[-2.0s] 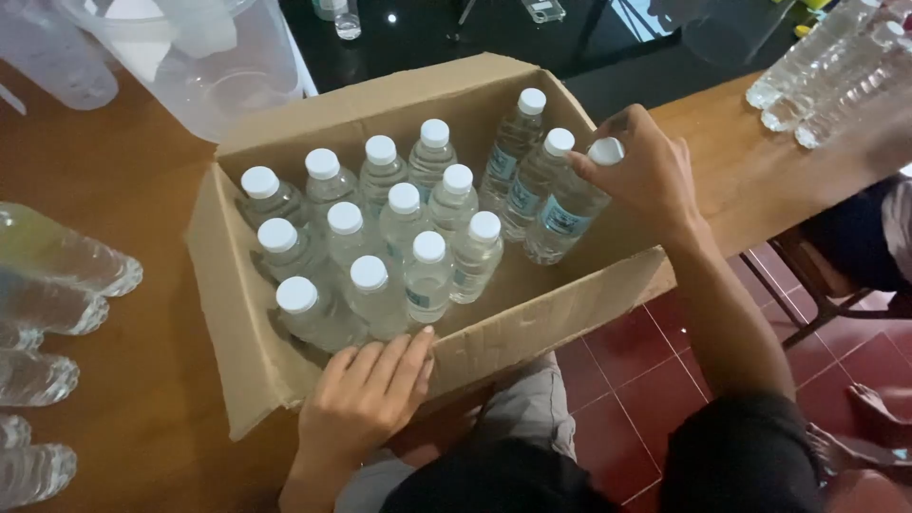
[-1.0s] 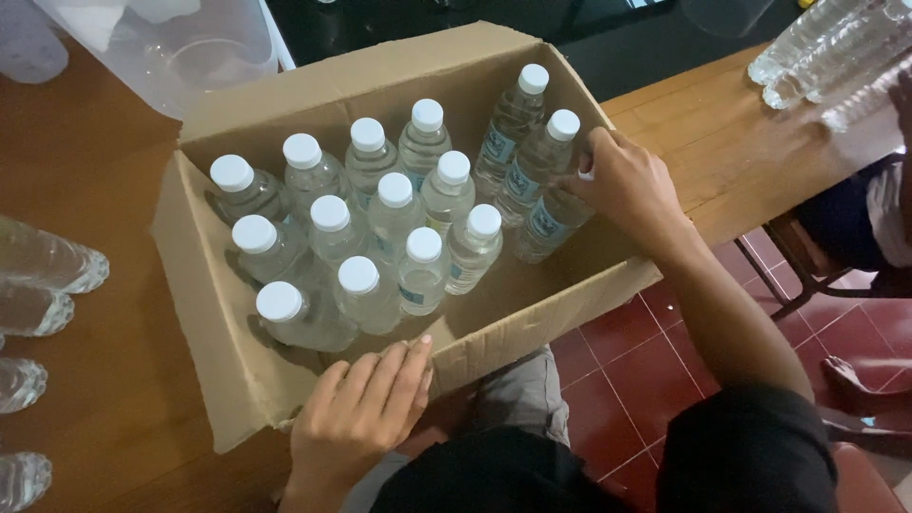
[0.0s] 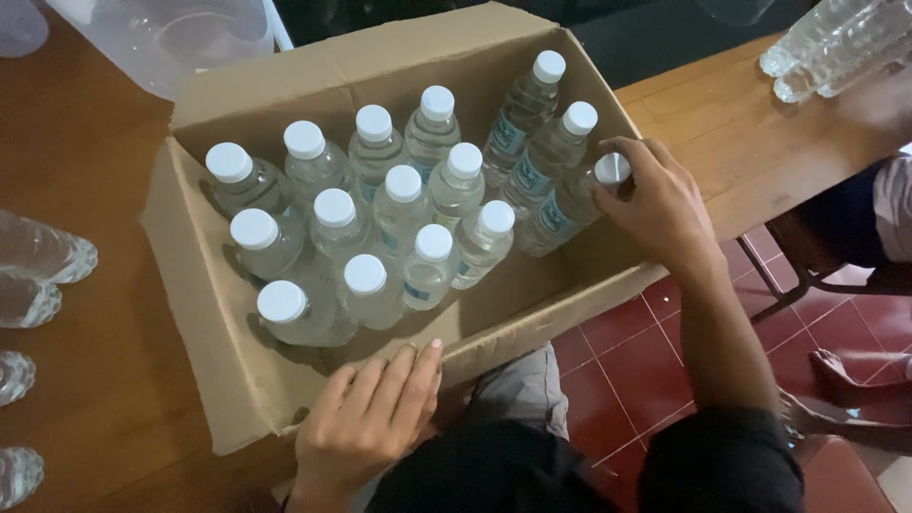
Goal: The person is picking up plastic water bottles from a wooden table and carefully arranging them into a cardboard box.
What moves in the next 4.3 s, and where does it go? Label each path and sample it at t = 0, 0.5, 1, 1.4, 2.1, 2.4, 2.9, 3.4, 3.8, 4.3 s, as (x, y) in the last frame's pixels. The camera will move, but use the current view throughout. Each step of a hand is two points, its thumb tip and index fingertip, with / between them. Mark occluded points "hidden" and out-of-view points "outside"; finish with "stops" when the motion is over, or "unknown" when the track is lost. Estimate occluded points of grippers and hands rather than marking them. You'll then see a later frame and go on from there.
clear water bottle with blue label: (17, 476) (17, 476) (17, 476) (17, 476) (17, 476) (17, 476) outside outside outside (258, 256)
left hand: (437, 375)/(434, 344) (425, 387)/(427, 359) (357, 293)/(353, 268) (361, 301)/(338, 262) outside outside outside outside outside (73, 313)/(144, 217)
right hand: (590, 189)/(602, 149) (592, 177)/(594, 151) (493, 233)/(485, 200) (503, 247)/(485, 193) (420, 373)/(423, 334) (421, 358)/(421, 315) (415, 353)/(418, 317) (417, 349)/(424, 323) (434, 378)/(416, 348) (353, 487)/(297, 315)

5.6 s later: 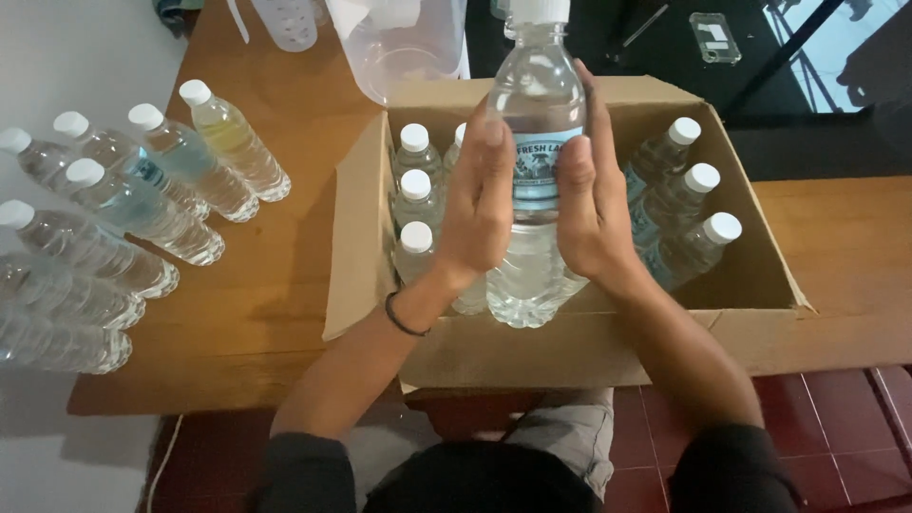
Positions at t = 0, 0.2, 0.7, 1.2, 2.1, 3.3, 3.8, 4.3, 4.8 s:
clear water bottle with blue label: (534, 171) (531, 177) (537, 171) (533, 174) (529, 174) (513, 174) (528, 154) (528, 177) (551, 143)
left hand: (501, 130)/(524, 81) (479, 132)/(533, 101) (520, 140)/(536, 102) (520, 143)/(531, 100) (486, 138)/(524, 161) (478, 188)/(479, 146) (578, 194)/(521, 85) (525, 228)/(576, 160) (573, 243)/(520, 103)
right hand: (575, 144)/(579, 73) (586, 147)/(578, 82) (592, 150)/(581, 87) (578, 160)/(579, 92) (558, 172)/(574, 83) (488, 345)/(486, 216) (498, 289)/(540, 202) (506, 337)/(493, 229) (484, 278)/(567, 189)

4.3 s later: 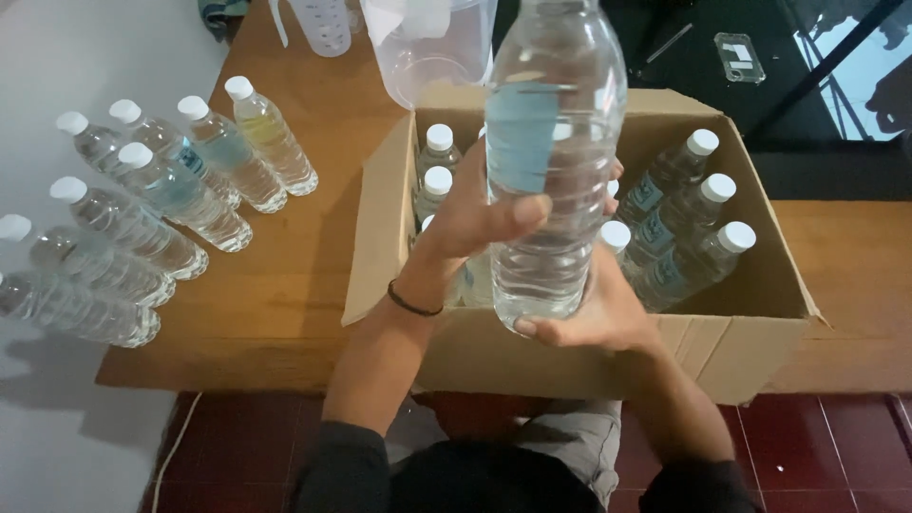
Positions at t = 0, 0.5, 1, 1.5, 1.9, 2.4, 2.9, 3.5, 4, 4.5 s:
clear water bottle with blue label: (550, 164) (573, 137) (523, 154) (532, 130) (520, 158) (553, 220) (545, 151) (504, 134) (475, 145) (511, 136)
left hand: (545, 208)/(596, 152) (589, 231)/(545, 101) (553, 205)/(531, 115) (593, 161)/(507, 41) (575, 213)/(491, 69) (573, 283)/(561, 174) (607, 182)/(505, 42) (509, 50)/(479, 38) (384, 80)/(377, 36) (418, 46)/(420, 25)
right hand: (521, 319)/(514, 219) (501, 268)/(586, 188) (499, 337)/(506, 234) (496, 263)/(600, 192) (569, 271)/(616, 123) (513, 140)/(450, 135) (520, 16)/(478, 21) (551, 116)/(559, 15) (540, 252)/(495, 176) (596, 195)/(533, 160)

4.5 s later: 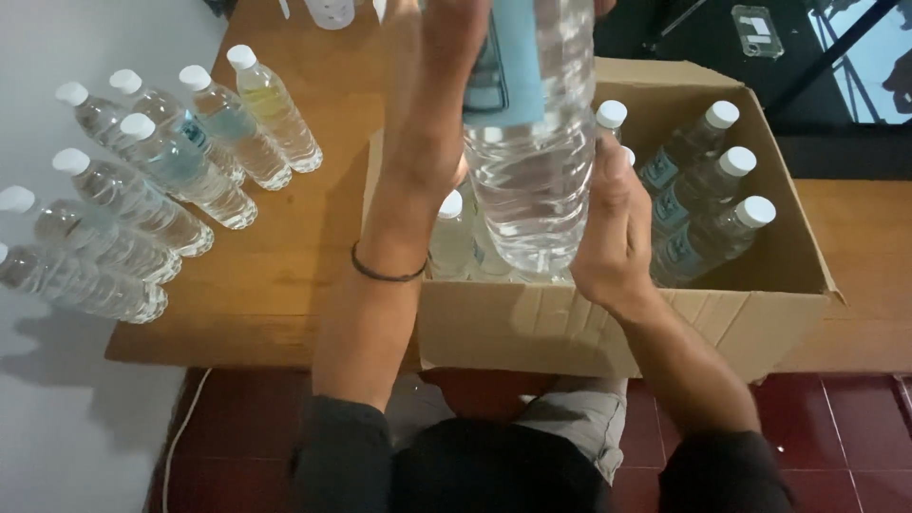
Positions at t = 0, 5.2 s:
clear water bottle with blue label: (527, 100) outside
left hand: (429, 0)/outside (540, 334)/(556, 299)
right hand: (618, 160)/(550, 126) outside

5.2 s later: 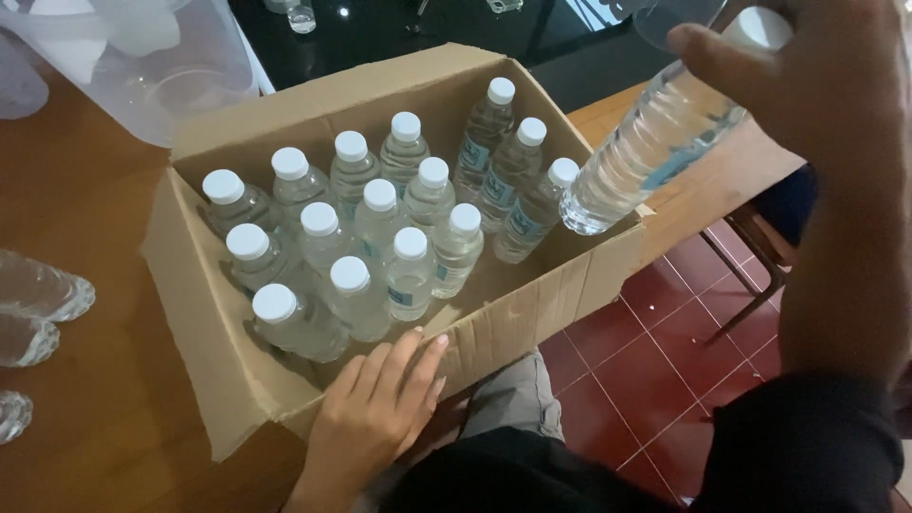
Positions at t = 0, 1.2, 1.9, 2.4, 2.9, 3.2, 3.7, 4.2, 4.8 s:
clear water bottle with blue label: (667, 135) (554, 249) (548, 252) (561, 248) stops
left hand: (440, 381)/(437, 340) (440, 377)/(440, 341) (439, 377)/(442, 339) (438, 375)/(444, 339) (445, 377)/(444, 341) (441, 379)/(445, 340) (443, 379)/(445, 340) (441, 391)/(436, 368) (242, 475)/(202, 471)
right hand: (680, 42)/(731, 4) (558, 207)/(587, 200) (583, 235)/(575, 220) (588, 221)/(591, 204) (588, 222)/(592, 206) (598, 224)/(590, 209) (600, 225)/(595, 212) (466, 362)/(457, 323) (369, 376)/(380, 356)

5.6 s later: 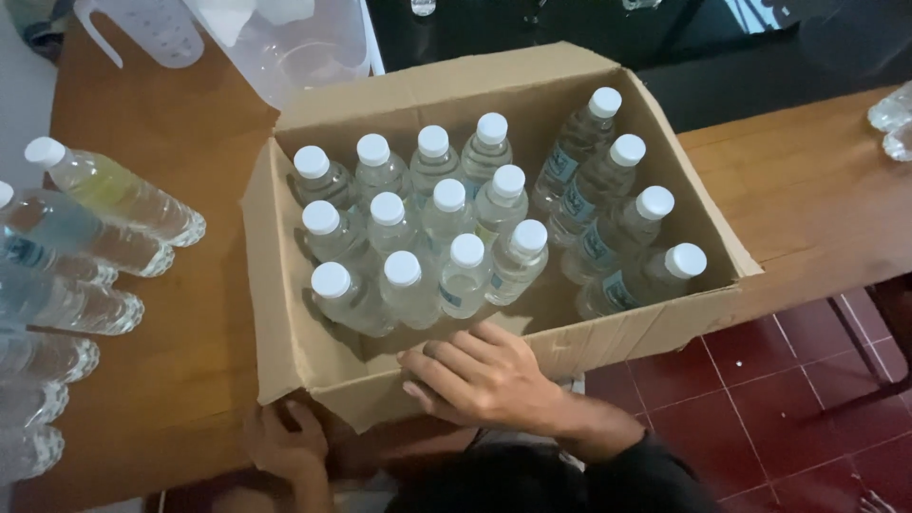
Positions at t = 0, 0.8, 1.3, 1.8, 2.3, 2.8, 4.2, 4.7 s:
clear water bottle with blue label: (54, 302) (54, 302) (54, 302) (54, 301) (73, 353) (48, 501) (447, 466) outside
left hand: (285, 404)/(279, 405) (226, 397)/(210, 381) (15, 267)/outside (12, 258)/outside (41, 311)/(13, 319) outside outside/(417, 477) outside
right hand: (404, 378)/(409, 356) (405, 362)/(421, 353) (417, 342)/(436, 339) (416, 348)/(431, 343) (410, 348)/(429, 346) (412, 419)/(403, 387) outside/(405, 490) outside

